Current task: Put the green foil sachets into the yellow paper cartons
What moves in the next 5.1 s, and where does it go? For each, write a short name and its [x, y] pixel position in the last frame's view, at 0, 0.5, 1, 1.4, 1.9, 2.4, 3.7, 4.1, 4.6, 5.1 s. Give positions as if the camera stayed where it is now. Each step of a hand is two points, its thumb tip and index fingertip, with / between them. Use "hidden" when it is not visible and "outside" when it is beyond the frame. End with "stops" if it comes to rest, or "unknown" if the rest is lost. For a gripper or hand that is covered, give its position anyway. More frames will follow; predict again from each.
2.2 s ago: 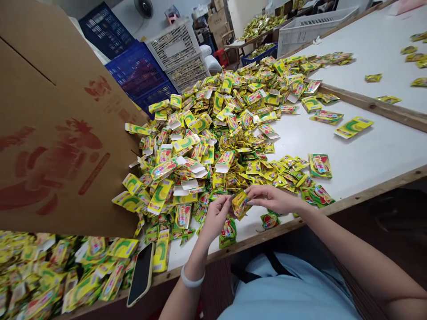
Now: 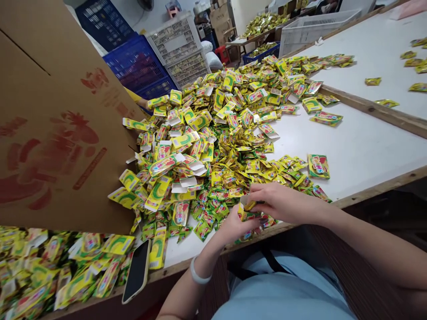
yellow paper carton: [246, 219] [253, 226] [331, 147] [340, 138] [340, 138] hidden hidden hidden hidden hidden
green foil sachets: hidden [272, 204] [272, 204] [275, 201] [245, 196] [264, 190] [248, 198] [262, 180] [246, 202] [249, 192]
yellow paper carton: hidden hidden hidden hidden hidden [193, 169] [229, 186] [218, 206] [239, 213] [242, 212]
yellow paper carton: hidden hidden hidden hidden hidden hidden [241, 176] [235, 198] stops
left hand: [266, 221]/[258, 217] [270, 242]/[267, 211] [231, 196]/[236, 189] [229, 190]/[233, 190] [241, 196]/[245, 198] [210, 178]/[209, 168] [232, 187]/[232, 184] [225, 200]/[231, 202] [255, 224]/[247, 196] [262, 229]/[253, 218]
right hand: [253, 207]/[244, 210] [259, 226]/[264, 241] [296, 188]/[288, 181] [275, 197]/[277, 199] [251, 192]/[255, 193] [261, 195]/[259, 194] [247, 202]/[246, 201] [260, 183]/[259, 182] [251, 204]/[248, 207] [253, 196]/[254, 193]

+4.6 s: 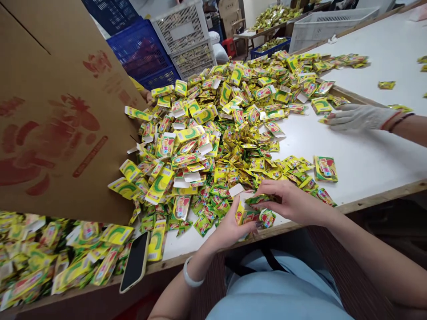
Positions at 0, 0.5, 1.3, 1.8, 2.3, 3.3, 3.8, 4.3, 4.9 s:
green foil sachets: [257, 201] [262, 191] [259, 208] hidden hidden hidden hidden hidden hidden
yellow paper carton: [246, 212] [249, 209] [259, 219] [263, 225] [292, 189] [336, 132] stops
yellow and green foil sachets: hidden hidden hidden hidden hidden [260, 198] [259, 195] [261, 207] [257, 198]
left hand: [260, 223]/[251, 194] [267, 229]/[257, 217] [272, 236]/[266, 210] unknown
right hand: [257, 203]/[253, 206] [260, 195]/[261, 191] [264, 211]/[255, 214] [271, 233]/[267, 245] unknown

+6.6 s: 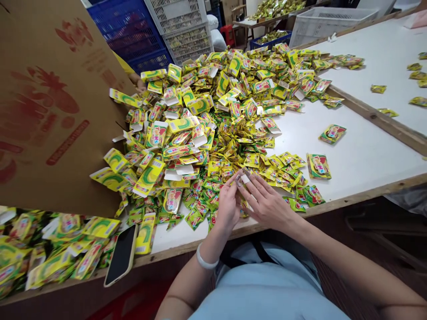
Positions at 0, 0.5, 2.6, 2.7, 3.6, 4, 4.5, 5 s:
yellow paper carton: [235, 189] [235, 189] [293, 209] [317, 199] [372, 164] stops
yellow and green foil sachets: [242, 188] [276, 178] hidden hidden hidden hidden hidden hidden
green foil sachets: hidden hidden hidden hidden [308, 192] [306, 191] [299, 191] [272, 186]
green foil sachet: [297, 205] [297, 205] [297, 205] [297, 205] [297, 205] [294, 206] [259, 214] [259, 214]
left hand: [242, 181]/[243, 175] [243, 193]/[219, 183] [270, 222]/[262, 184] [245, 194]/[245, 185] [237, 186]/[237, 178] [297, 216]/[298, 204] [268, 176]/[278, 169] [266, 181]/[273, 181]
right hand: [250, 206]/[236, 189] [269, 182]/[265, 176] [298, 192]/[293, 192] [320, 169]/[320, 158] unknown

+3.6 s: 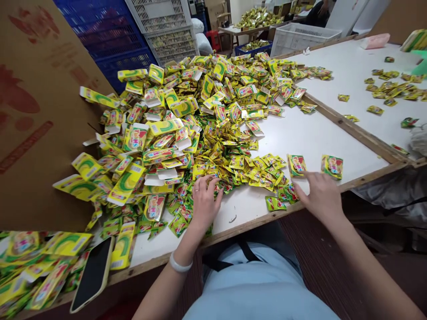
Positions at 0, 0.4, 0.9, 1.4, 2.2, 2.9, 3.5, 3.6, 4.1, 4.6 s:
green foil sachets: [288, 192] [286, 191] [279, 191] [252, 187] [254, 199] [265, 210] [257, 200] [257, 197] [202, 180] [207, 176]
yellow paper carton: hidden hidden hidden hidden hidden [164, 153] [213, 166] [220, 175] [227, 193] [227, 195]
green foil sachet: [276, 204] [276, 206] [244, 216] stops
left hand: [222, 189]/[222, 181] [280, 215]/[280, 203] [252, 178]/[261, 171] [248, 183]/[256, 183] [223, 185]/[218, 166] [170, 165]/[161, 150] [221, 187]/[219, 173] [222, 188]/[225, 177] [232, 209]/[227, 206] [231, 211]/[225, 203]

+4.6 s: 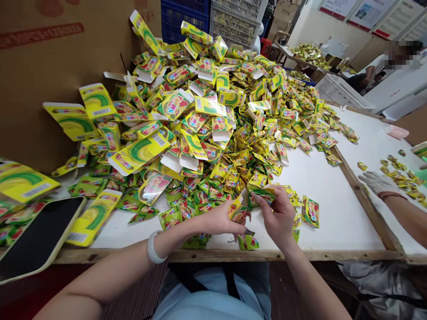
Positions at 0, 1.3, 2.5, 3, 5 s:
green foil sachets: [262, 193] [253, 209] hidden hidden hidden
yellow paper carton: [240, 209] [240, 217] [351, 188] [351, 188] hidden
green foil sachet: [248, 241] [248, 241] [248, 241] [251, 236] [246, 216]
left hand: [252, 236]/[243, 221] [249, 237]/[248, 226] [245, 219]/[243, 208] [250, 241]/[255, 232] unknown
right hand: [257, 194]/[259, 193] [255, 210]/[254, 215] unknown

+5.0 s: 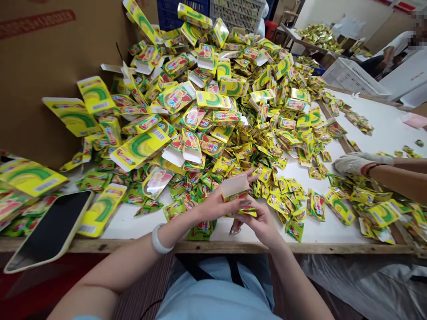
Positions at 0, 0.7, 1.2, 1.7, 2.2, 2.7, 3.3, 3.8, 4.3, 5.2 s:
green foil sachet: [248, 210] [252, 200] hidden hidden hidden hidden hidden hidden hidden hidden
yellow paper carton: hidden [241, 204] [245, 216] hidden hidden hidden hidden hidden hidden hidden
green foil sachets: hidden hidden hidden hidden [262, 186] [275, 190] [264, 183] [271, 197] [261, 210] [268, 196]
yellow paper carton: [191, 147] [191, 147] [191, 147] [191, 147] [191, 147] [191, 147] [191, 147] [193, 152] [236, 203] [252, 207]
right hand: [242, 212]/[238, 209] [253, 202]/[245, 201] [253, 226]/[246, 230] [310, 196]/[312, 188] [258, 195]/[258, 188] [282, 192]/[277, 191] [278, 189]/[275, 191] [268, 198]/[266, 200] [262, 211]/[255, 207] [266, 197]/[265, 193]

